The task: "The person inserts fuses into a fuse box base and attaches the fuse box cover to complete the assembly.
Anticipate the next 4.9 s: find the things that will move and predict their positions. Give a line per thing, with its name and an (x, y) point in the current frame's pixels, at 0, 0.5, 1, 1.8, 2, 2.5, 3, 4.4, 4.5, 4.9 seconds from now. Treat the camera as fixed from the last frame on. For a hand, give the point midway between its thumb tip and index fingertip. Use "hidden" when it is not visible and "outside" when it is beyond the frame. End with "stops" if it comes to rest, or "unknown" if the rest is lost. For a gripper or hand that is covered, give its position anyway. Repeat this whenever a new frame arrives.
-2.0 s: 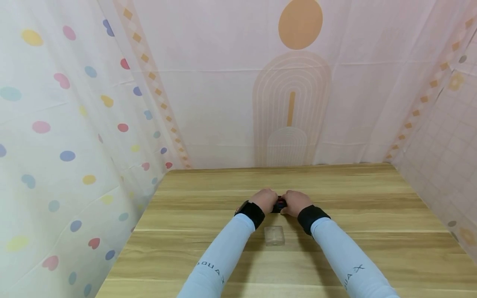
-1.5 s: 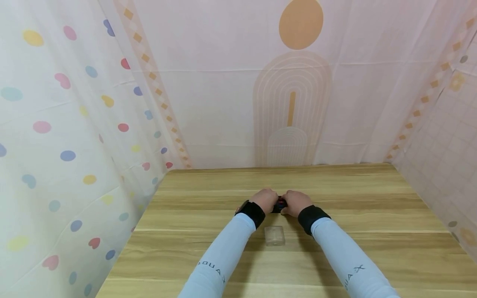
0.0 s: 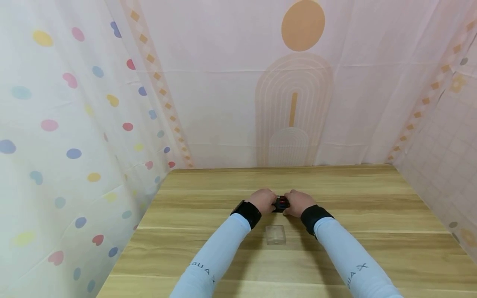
clear plastic fuse box cover: (276, 235) (276, 235) (276, 235) (276, 235) (276, 235) (275, 231) (276, 221) (278, 194) (278, 195) (279, 198)
left hand: (262, 207) (265, 213) (266, 221) (268, 232) (266, 236) (265, 229) (262, 218) (267, 194) (267, 194) (267, 198)

